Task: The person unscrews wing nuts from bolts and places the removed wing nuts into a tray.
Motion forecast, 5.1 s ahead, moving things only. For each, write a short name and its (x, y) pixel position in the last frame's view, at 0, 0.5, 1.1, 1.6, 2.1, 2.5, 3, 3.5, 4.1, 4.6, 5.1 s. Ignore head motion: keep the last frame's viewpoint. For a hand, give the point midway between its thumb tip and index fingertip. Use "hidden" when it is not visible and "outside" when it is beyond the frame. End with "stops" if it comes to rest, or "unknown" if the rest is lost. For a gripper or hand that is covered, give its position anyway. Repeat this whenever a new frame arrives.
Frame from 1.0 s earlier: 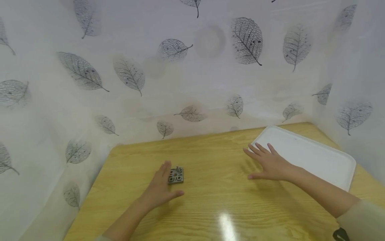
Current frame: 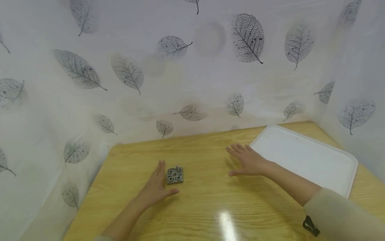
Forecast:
gray square plate with bolt: (175, 175) (175, 175) (175, 175) (175, 175) (175, 175) (175, 175) (175, 175) (175, 175) (177, 176) (179, 178) (182, 180)
metal wing nut: (178, 171) (178, 171) (178, 171) (178, 171) (178, 171) (178, 171) (178, 170) (178, 170) (180, 171) (183, 172) (186, 174)
right hand: (228, 161) (218, 162) (205, 168) (198, 167) (191, 170) (186, 173) (181, 176) (180, 178) (182, 178) (186, 179) (189, 181)

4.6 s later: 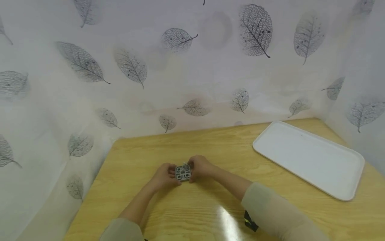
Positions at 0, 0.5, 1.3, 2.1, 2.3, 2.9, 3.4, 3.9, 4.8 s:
gray square plate with bolt: (183, 173) (186, 175) (190, 178) (195, 180) (196, 180) (201, 183) (207, 184) (212, 184) (221, 186)
metal wing nut: (186, 168) (190, 170) (194, 172) (198, 175) (200, 175) (205, 177) (211, 178) (216, 178) (225, 180)
left hand: (178, 176) (181, 178) (186, 180) (189, 183) (191, 184) (196, 186) (201, 188) (207, 188) (216, 189)
right hand: (189, 174) (192, 177) (197, 181) (201, 183) (203, 184) (208, 186) (214, 187) (220, 187) (228, 187)

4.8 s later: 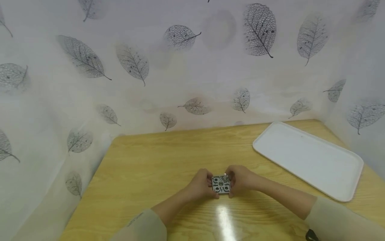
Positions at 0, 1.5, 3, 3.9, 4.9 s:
gray square plate with bolt: (221, 185) (227, 190) (224, 166) stops
metal wing nut: (225, 179) (231, 184) (230, 167) stops
left hand: (216, 188) (223, 194) (229, 167) stops
right hand: (228, 187) (234, 191) (226, 175) (233, 168) (231, 168)

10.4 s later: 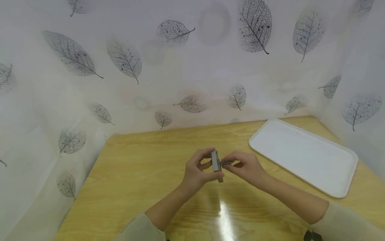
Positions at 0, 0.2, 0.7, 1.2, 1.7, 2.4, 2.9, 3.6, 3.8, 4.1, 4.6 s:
right hand: (223, 165) (223, 167) (224, 164) (223, 165) (222, 165) (223, 163) (225, 158) (220, 163) stops

